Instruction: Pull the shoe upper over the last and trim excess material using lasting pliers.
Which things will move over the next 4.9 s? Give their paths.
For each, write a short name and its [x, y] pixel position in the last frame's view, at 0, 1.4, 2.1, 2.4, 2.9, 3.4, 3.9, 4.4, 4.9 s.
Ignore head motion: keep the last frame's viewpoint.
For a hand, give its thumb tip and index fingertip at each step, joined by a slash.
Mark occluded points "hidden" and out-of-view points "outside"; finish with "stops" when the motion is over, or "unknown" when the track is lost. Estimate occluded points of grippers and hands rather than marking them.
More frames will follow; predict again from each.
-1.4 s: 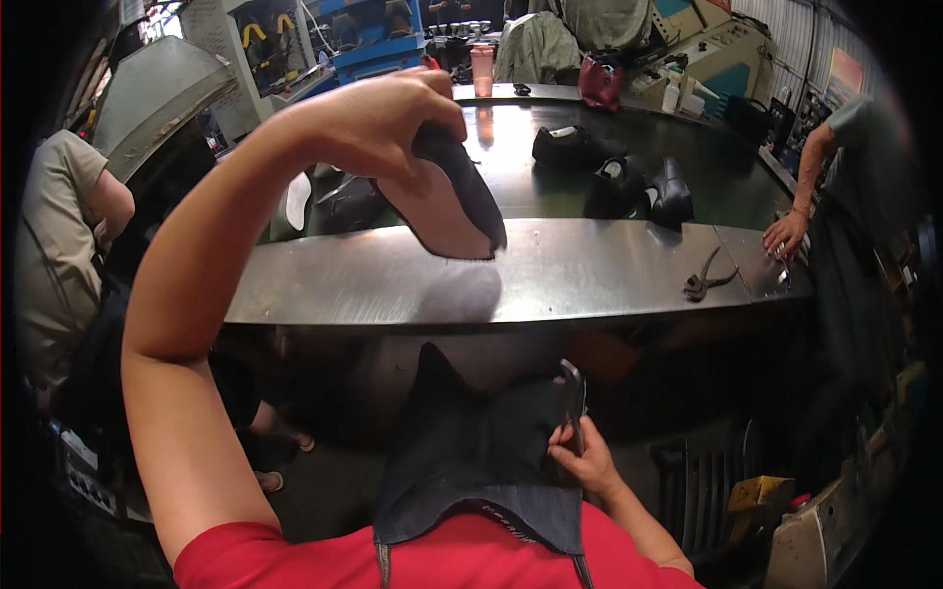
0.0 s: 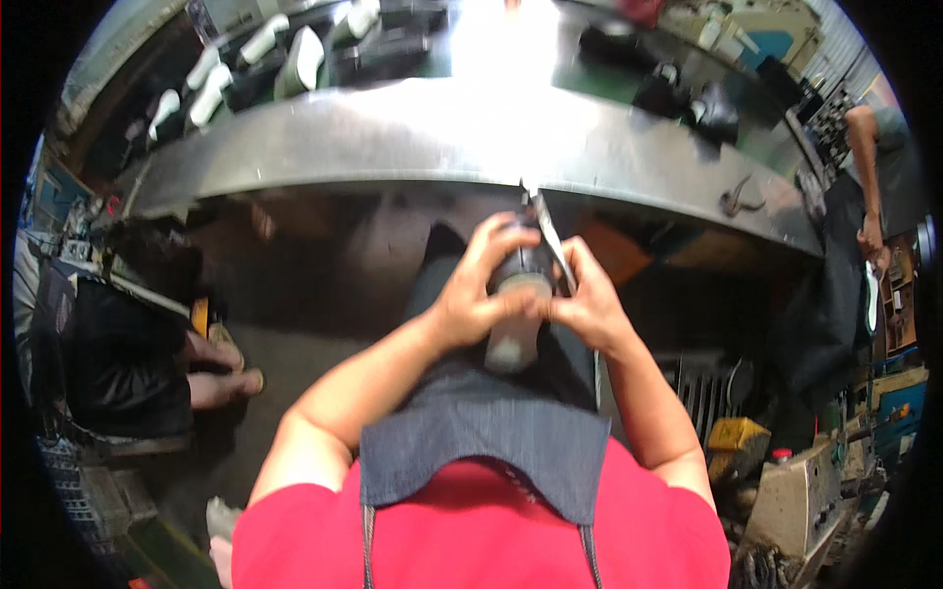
metal lasting pliers: [550, 239] [568, 277] [558, 273] [554, 269] [564, 274] [568, 280] [571, 253] [556, 306] [549, 306]
left hand: [533, 303]/[533, 240] [526, 254]/[523, 209] [518, 266]/[495, 237] [522, 271]/[500, 236] [528, 273]/[503, 244] [521, 254]/[507, 250] [536, 266]/[516, 260] [520, 332]/[498, 265] [521, 331]/[500, 265]
right hand: [520, 311]/[553, 271] [582, 338]/[565, 313] [584, 319]/[559, 294] [601, 304]/[575, 291] [593, 298]/[590, 294] [592, 305]/[587, 304] [589, 294]/[583, 290] [583, 346]/[570, 342] [589, 326]/[587, 328]

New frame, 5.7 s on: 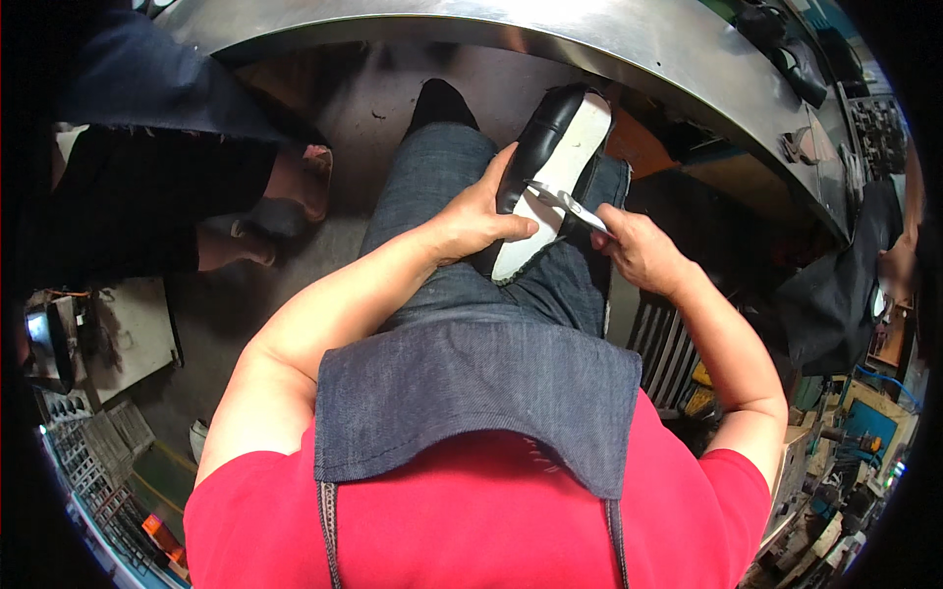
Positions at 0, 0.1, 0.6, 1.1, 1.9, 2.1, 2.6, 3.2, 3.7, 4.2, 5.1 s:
metal lasting pliers: [572, 206] [573, 209] [575, 220] [584, 183] [562, 228] [561, 225] [558, 226] [564, 235] [585, 207] [561, 187] [560, 236]
left hand: [536, 227]/[523, 144] [534, 231]/[524, 143] [549, 171]/[522, 148] [544, 182]/[520, 144] [522, 233]/[514, 154] [524, 232]/[515, 156] [523, 233]/[517, 153] [528, 212]/[508, 154] [534, 192]/[512, 150] [530, 199]/[521, 151] [524, 242]/[517, 151]
right hand: [604, 241]/[601, 236] [603, 245]/[601, 240] [609, 260]/[603, 251] [604, 233]/[597, 225] [614, 279]/[588, 252] [613, 274]/[587, 248] [613, 270]/[587, 236] [597, 269]/[594, 261] [599, 268]/[592, 255] [591, 232]/[583, 226] [616, 283]/[594, 262]

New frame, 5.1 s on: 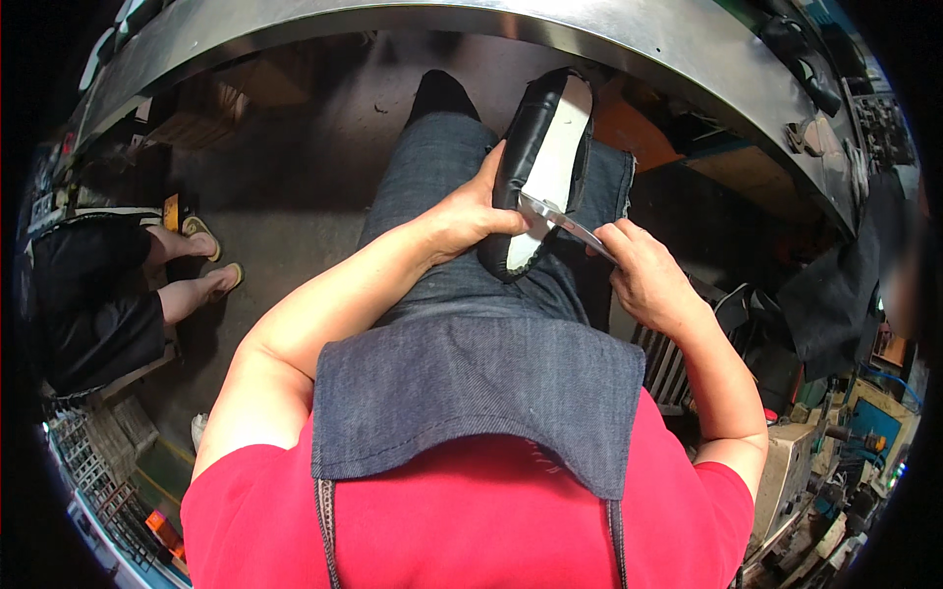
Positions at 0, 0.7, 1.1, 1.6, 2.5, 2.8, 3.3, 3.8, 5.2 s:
black shoe on last with white insole: [539, 172] [541, 173] [540, 172] [542, 173] [554, 159] [589, 243] [551, 178] [560, 180] [571, 191]
metal lasting pliers: [566, 224] [571, 228] [593, 226] [567, 196] [651, 203] [708, 137] [621, 165] [585, 213] [590, 233]
left hand: [530, 229]/[522, 139] [529, 216]/[519, 146] [535, 190]/[513, 142] [538, 242]/[524, 139] [539, 213]/[547, 197] [524, 269]/[574, 158] [547, 199]/[540, 144] [544, 202]/[525, 142] [556, 198]/[540, 145]
right hand: [623, 271]/[600, 250] [602, 257]/[604, 249] [612, 272]/[607, 263] [586, 246]/[581, 238] [588, 251]/[625, 232] [637, 239]/[682, 186] [620, 228]/[617, 198] [628, 269]/[598, 235] [627, 267]/[622, 255]

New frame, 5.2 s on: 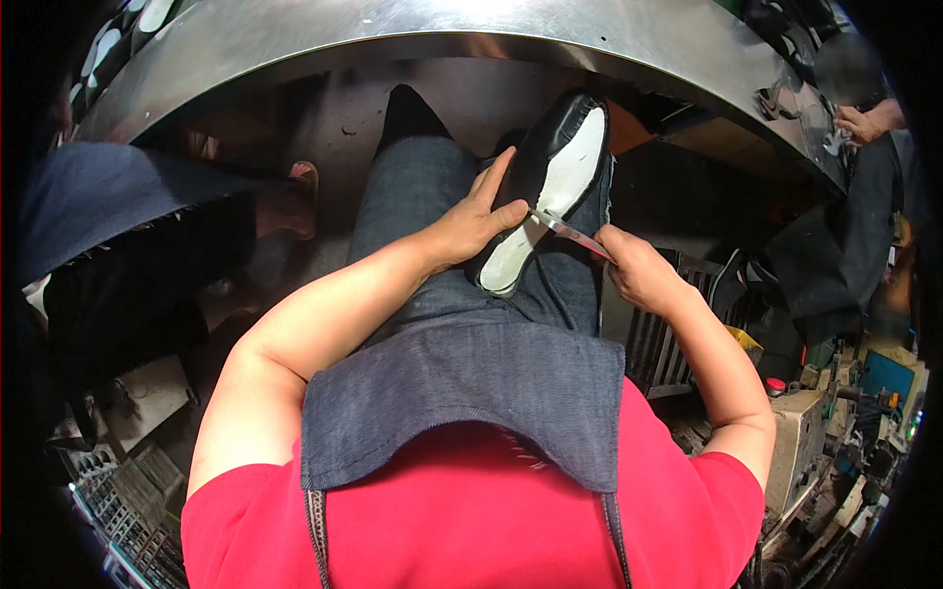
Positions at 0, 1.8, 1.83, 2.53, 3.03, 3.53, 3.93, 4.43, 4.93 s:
black shoe on last with white insole: [545, 194] [533, 192] [533, 192] [530, 193] [530, 192] [530, 193] [528, 192] [524, 193] [509, 185]
metal lasting pliers: [570, 233] [587, 192] [586, 192] [614, 183] [595, 158] [566, 178] [570, 175] [549, 196] [600, 224]
left hand: [530, 205]/[509, 151] [547, 198]/[534, 145] [549, 194]/[535, 143] [561, 157]/[547, 140] [557, 168]/[537, 141] [547, 214]/[533, 133] [536, 212]/[525, 136] [479, 123]/[533, 137] [532, 192]/[505, 134]
right hand: [612, 261]/[605, 250] [604, 228]/[601, 219] [604, 227]/[602, 218] [625, 246]/[616, 226] [603, 206]/[599, 199] [590, 230]/[586, 220] [602, 223]/[594, 212] [590, 233]/[584, 228] [599, 273]/[598, 271]

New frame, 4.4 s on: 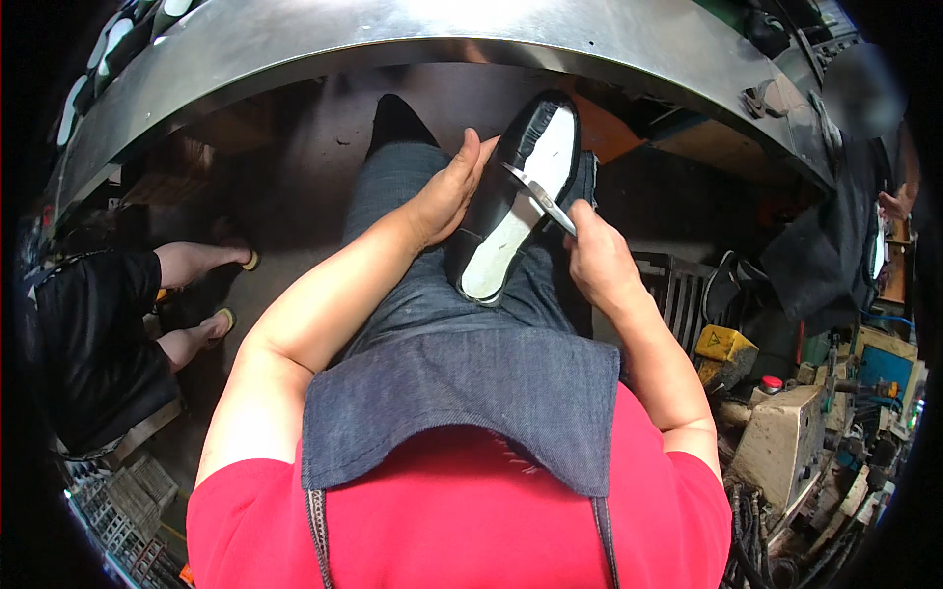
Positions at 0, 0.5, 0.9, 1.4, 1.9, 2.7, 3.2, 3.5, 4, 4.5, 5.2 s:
black shoe on last with white insole: [517, 197] [505, 189] [690, 96] outside stops
metal lasting pliers: [542, 199] [594, 225] [628, 258] [588, 225] [574, 201] [550, 131] [576, 87] [560, 124] [598, 151] [568, 209] [542, 176]
black shoe on last with white insole: hidden outside outside outside outside [479, 231] [519, 205] [512, 202] [476, 196] [482, 197] [490, 198]
left hand: [474, 125]/[526, 140] [526, 194]/[498, 138] [724, 115]/[712, 34] outside outside [505, 193]/[517, 149] [522, 178]/[523, 72] [521, 210]/[525, 133] [492, 166]/[506, 94] [515, 143]/[520, 90] [498, 154]/[499, 88]
right hand: [584, 235]/[578, 230] [594, 275]/[592, 272] [605, 295]/[613, 297] [578, 272]/[580, 266] [564, 257]/[569, 238] [500, 261]/[528, 174] [503, 209]/[559, 140] [500, 210]/[537, 152] [582, 236]/[574, 193] [574, 294]/[553, 251] [553, 255]/[543, 230]

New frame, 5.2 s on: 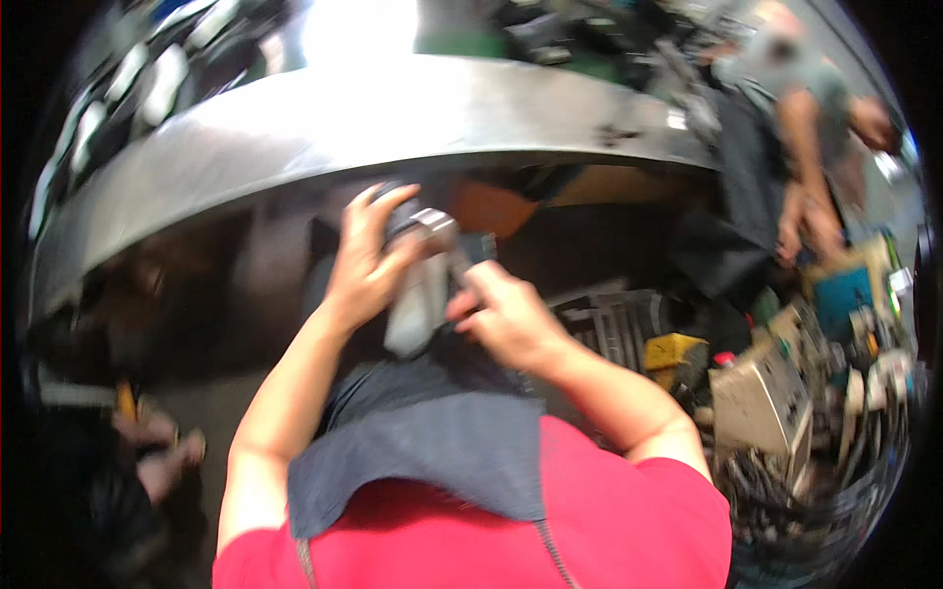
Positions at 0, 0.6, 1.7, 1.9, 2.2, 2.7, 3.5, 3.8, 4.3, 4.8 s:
metal lasting pliers: [454, 253] [435, 256] [458, 248] [459, 248] [443, 235] [434, 265] [450, 252] [460, 250] [435, 242] [457, 293]
left hand: [415, 243]/[407, 191] [396, 240]/[396, 191] [416, 248]/[377, 200] [416, 245]/[376, 199] [409, 245]/[378, 212] [394, 256]/[373, 233] [403, 257]/[383, 236] [409, 242]/[401, 234] [428, 257]/[400, 228] [417, 318]/[382, 252]
right hand: [477, 313]/[465, 296] [459, 302]/[452, 293] [484, 305]/[452, 271] [476, 294]/[456, 275] [455, 276]/[451, 267] [486, 298]/[448, 282] [489, 271]/[483, 264] [499, 277]/[487, 271] [482, 263]/[464, 258] [504, 331]/[475, 321]

